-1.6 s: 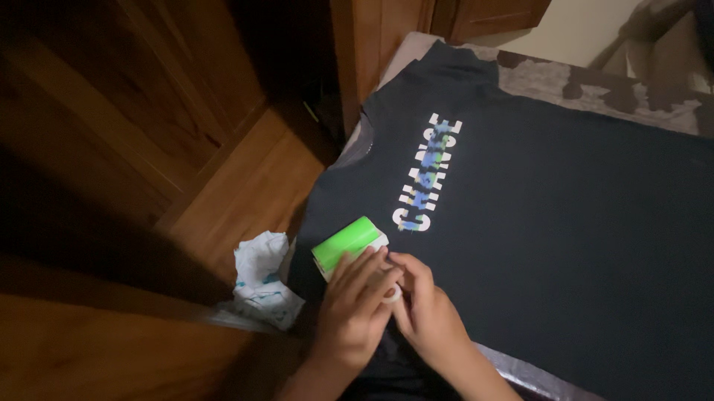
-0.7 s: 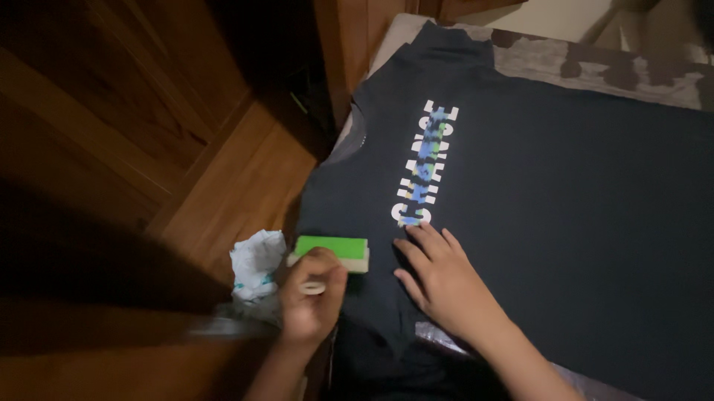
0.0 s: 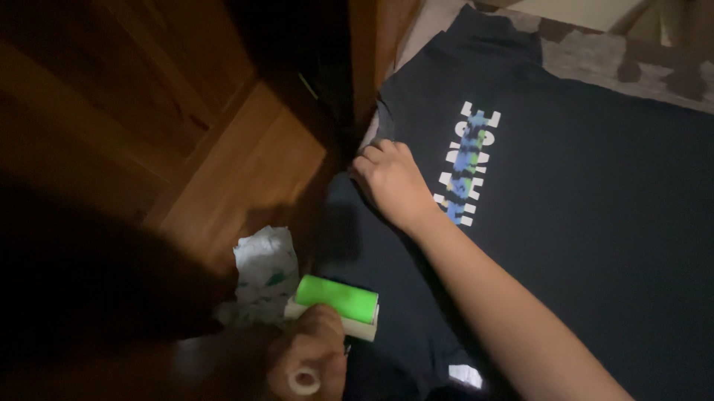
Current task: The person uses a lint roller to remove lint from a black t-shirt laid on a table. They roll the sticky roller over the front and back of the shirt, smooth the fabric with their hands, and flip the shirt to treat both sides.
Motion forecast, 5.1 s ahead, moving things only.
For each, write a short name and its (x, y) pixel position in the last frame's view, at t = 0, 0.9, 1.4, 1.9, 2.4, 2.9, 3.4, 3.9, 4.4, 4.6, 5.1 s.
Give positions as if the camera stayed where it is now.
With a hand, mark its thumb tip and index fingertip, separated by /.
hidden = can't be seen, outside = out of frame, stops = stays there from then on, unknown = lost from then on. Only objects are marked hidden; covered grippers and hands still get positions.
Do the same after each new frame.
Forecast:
green lint roller with white handle: (335, 309) (346, 282) (330, 338) (393, 332) (420, 356) (542, 326) (530, 301) (485, 277) (456, 263) (419, 232) (497, 297)
black printed t-shirt: (558, 228) (554, 225) (543, 219) (529, 219) (545, 239) (562, 243) stops
left hand: (342, 349)/(334, 350) (348, 308)/(330, 304) (317, 311)/(309, 328) (382, 321)/(374, 332) (416, 375)/(413, 361) (566, 395)/(624, 340) (505, 351)/(540, 297) (377, 279)/(342, 236) (399, 336)/(387, 285) (395, 344)/(378, 290) (412, 341)/(389, 290)
right hand: (357, 175)/(355, 167) (455, 309)/(463, 261) (579, 360)/(586, 324) (632, 393)/(668, 356) outside (577, 399)/(599, 360) (608, 355)/(636, 330) (564, 311)/(577, 275) (492, 287)/(519, 259) (441, 250)/(468, 238) (548, 319)/(571, 311)

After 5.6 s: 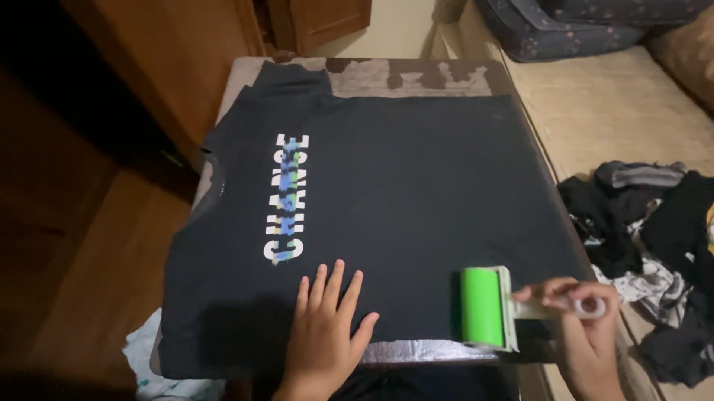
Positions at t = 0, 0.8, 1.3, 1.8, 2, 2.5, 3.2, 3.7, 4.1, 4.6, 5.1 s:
green lint roller with white handle: (493, 309) (389, 293) (446, 290) (599, 304) (571, 273) (527, 209) (548, 254) (537, 219) (571, 318) (500, 236) (576, 287)
left hand: (375, 314)/(357, 272) (358, 317)/(372, 295) (373, 326)/(377, 297) (379, 333)/(371, 280) (431, 331)/(423, 282) (465, 357)/(462, 295) (458, 355)/(454, 300) (463, 352)/(457, 297) (462, 315)/(455, 278) (459, 310)/(455, 277) (345, 285)/(344, 260)
right hand: (554, 306)/(571, 294) (439, 282)/(449, 274) (501, 282)/(514, 273) (671, 308)/(704, 298) (639, 298)/(671, 293) (546, 222)/(570, 224) (564, 275)/(589, 271) (561, 230)/(579, 229) (629, 333)/(665, 347) (556, 245)/(577, 244) (644, 277)/(652, 273)

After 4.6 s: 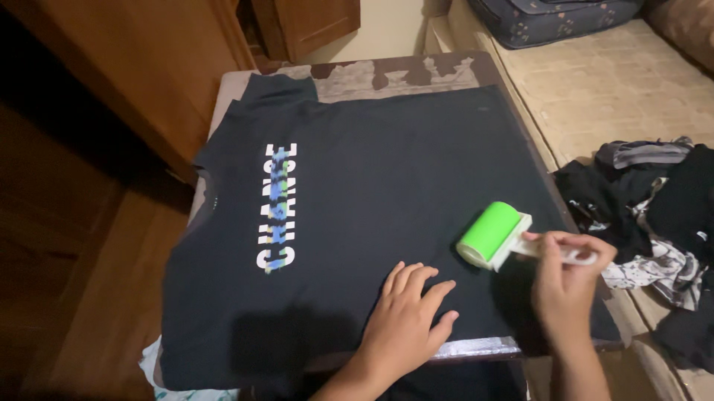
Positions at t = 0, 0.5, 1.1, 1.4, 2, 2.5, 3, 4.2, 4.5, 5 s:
green lint roller with white handle: (496, 237) (580, 285) (375, 314) (504, 287) (445, 299) (440, 307) (548, 296) (276, 333) (271, 336) (268, 340)
left hand: (454, 317)/(449, 283) (337, 298)/(336, 272) (302, 296)/(295, 270) (298, 295)/(291, 269) (299, 296)/(292, 270) (299, 297)/(292, 272) (295, 296)/(291, 276) (176, 345)/(163, 332) (178, 347)/(175, 334) (190, 369)/(167, 355)
right hand: (553, 243)/(575, 242) (649, 272)/(658, 267) (424, 287)/(427, 277) (561, 269)/(573, 257) (497, 276)/(509, 263) (492, 283)/(503, 270) (612, 285)/(627, 277) (320, 317)/(327, 299) (316, 321)/(323, 304) (309, 320)/(318, 303)

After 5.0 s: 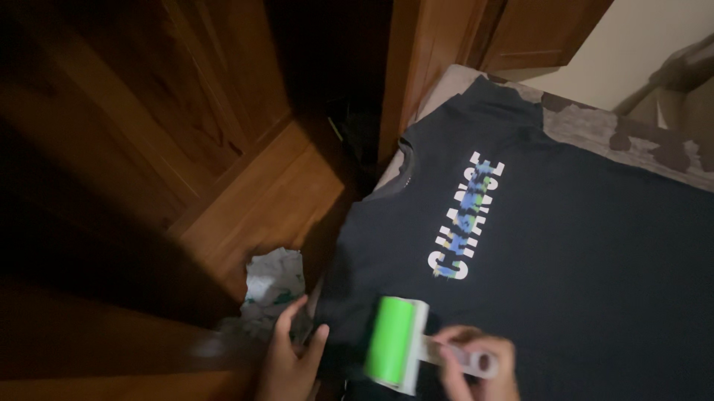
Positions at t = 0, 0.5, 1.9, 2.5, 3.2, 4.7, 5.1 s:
green lint roller with white handle: (400, 344) (461, 357) outside (543, 400) outside (619, 400) outside
left hand: (323, 324)/(305, 297) (306, 321)/(297, 298) (464, 346)/(453, 298) (460, 341)/(448, 294) (468, 344)/(456, 297) (466, 344)/(461, 305) (523, 386)/(523, 350)
right hand: (448, 352)/(468, 343) (523, 358)/(543, 351) outside outside outside outside outside

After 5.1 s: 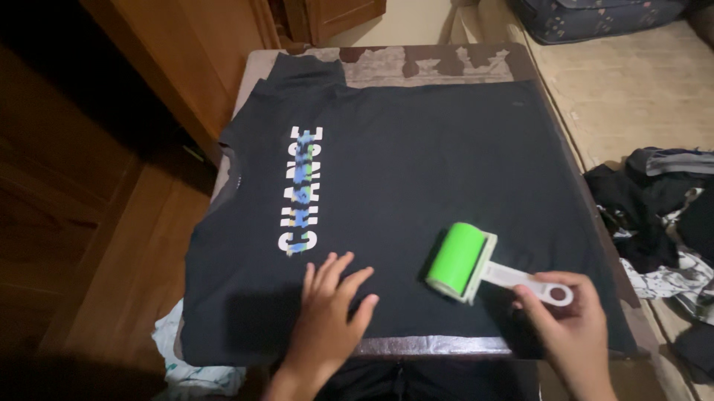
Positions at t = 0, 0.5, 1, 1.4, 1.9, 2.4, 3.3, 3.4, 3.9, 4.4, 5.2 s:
green lint roller with white handle: (465, 263) (551, 273) (558, 277) (452, 331) (422, 298) (396, 322) stops
black printed t-shirt: (396, 200) (396, 200) (391, 196) (396, 187) (395, 187) (387, 185) (385, 170) (386, 168) (386, 164) (385, 177) (380, 164)
left hand: (373, 299)/(367, 270) (456, 322)/(458, 291) (475, 305)/(481, 297) (460, 228)/(461, 219) (439, 240)/(440, 215) (327, 309)/(323, 278) (316, 202)/(319, 193) (318, 195)/(319, 187) (299, 297)/(290, 256) (277, 280)/(274, 264) (219, 259)/(221, 252)
right hand: (524, 294)/(539, 279) (622, 293)/(634, 288) (632, 303)/(645, 298) (525, 319)/(528, 308) (475, 298)/(501, 279) (472, 293)/(486, 278) (493, 267)/(506, 240) (503, 266)/(507, 242) (534, 217)/(545, 204) (578, 243)/(574, 219) (574, 199)/(573, 194)

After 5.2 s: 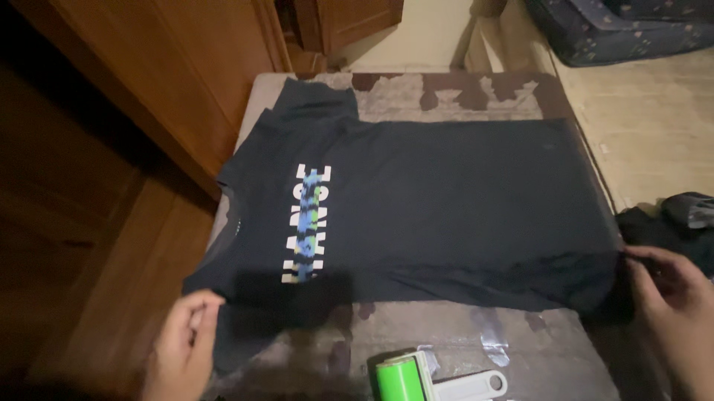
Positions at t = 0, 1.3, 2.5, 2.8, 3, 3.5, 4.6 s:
black printed t-shirt: (402, 212) (404, 206) (401, 256) (396, 259) (395, 256) (404, 180) (408, 162)
left hand: (219, 309)/(222, 299) (250, 272)/(252, 261) (240, 212)/(245, 202) (249, 225)/(250, 212) (248, 225)/(253, 213) (259, 98)/(228, 46) (215, 168)/(217, 166)
right hand: (627, 263)/(626, 256) (566, 279)/(566, 262) (556, 258)/(563, 247) (569, 257)/(574, 246) (577, 245)/(581, 237) (570, 143)/(598, 112) (635, 184)/(645, 178)

